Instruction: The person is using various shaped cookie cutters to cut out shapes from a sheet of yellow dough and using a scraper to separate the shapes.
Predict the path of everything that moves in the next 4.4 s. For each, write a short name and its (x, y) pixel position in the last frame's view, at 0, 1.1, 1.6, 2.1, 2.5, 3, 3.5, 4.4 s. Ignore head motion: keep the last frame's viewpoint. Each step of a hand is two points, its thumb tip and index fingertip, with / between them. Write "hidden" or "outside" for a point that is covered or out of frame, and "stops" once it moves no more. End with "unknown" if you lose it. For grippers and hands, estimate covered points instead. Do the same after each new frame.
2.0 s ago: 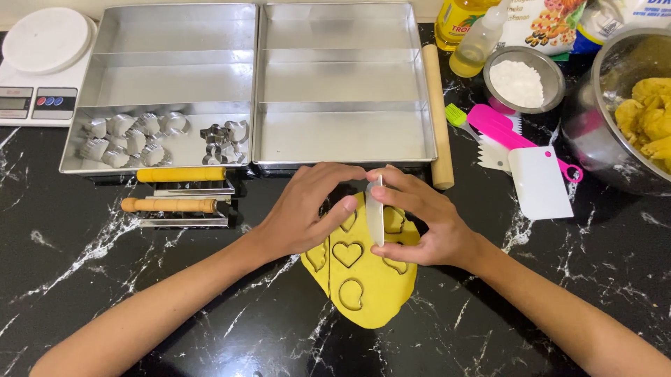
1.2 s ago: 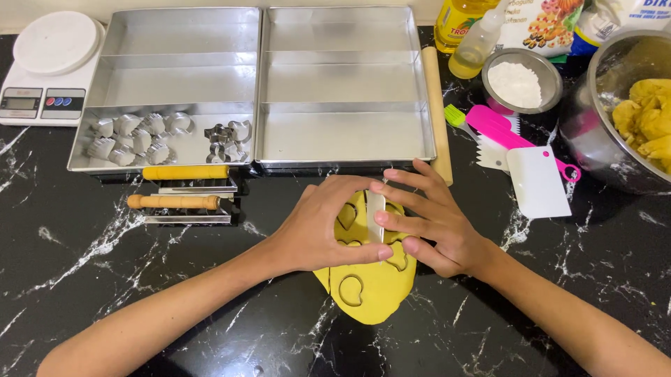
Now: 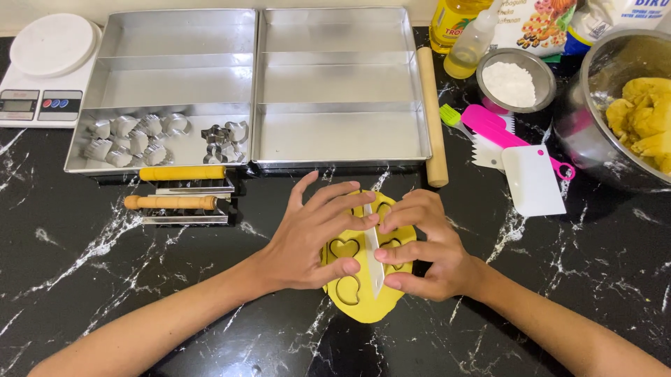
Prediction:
left hand: (364, 269)/(370, 221) (356, 260)/(373, 238) (352, 271)/(371, 246) (353, 274)/(376, 247) (352, 275)/(375, 248) (330, 241)/(353, 200) (326, 224)/(342, 187) (329, 223)/(341, 183)
right hand: (385, 282)/(380, 259) (391, 280)/(377, 277) (399, 287)/(378, 285) (401, 295)/(377, 286) (402, 295)/(377, 286) (375, 317)/(373, 281) (369, 307)/(359, 250) (366, 294)/(364, 238)

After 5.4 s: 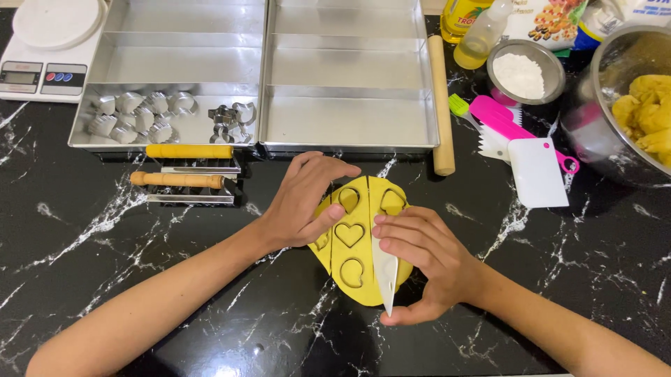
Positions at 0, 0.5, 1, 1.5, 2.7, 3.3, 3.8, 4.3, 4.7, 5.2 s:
white plastic dough scraper: (385, 269) (382, 282) (383, 288) (380, 292) (378, 299) (379, 345) hidden hidden hidden hidden
left hand: (344, 207)/(351, 170) (347, 209)/(355, 183) (348, 208)/(356, 184) (348, 208)/(356, 185) (354, 260)/(380, 244) (362, 281)/(380, 267) (352, 253)/(356, 245) (356, 226)/(357, 225) (355, 214)/(361, 204) (355, 221)/(362, 212)
right hand: (379, 316)/(385, 241) (375, 334)/(378, 271) (394, 310)/(379, 280) (384, 309)/(370, 311) (390, 320)/(371, 319) (405, 300)/(377, 287) (415, 279)/(390, 262) (413, 243)/(392, 230) (408, 220)/(393, 210) (392, 231)/(381, 214)

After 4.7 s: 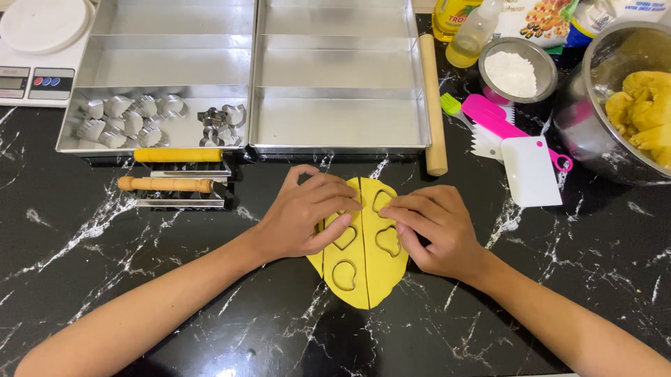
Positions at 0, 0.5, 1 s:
right hand: (403, 223)/(387, 213) (386, 233)/(375, 216) (382, 238)/(371, 223)

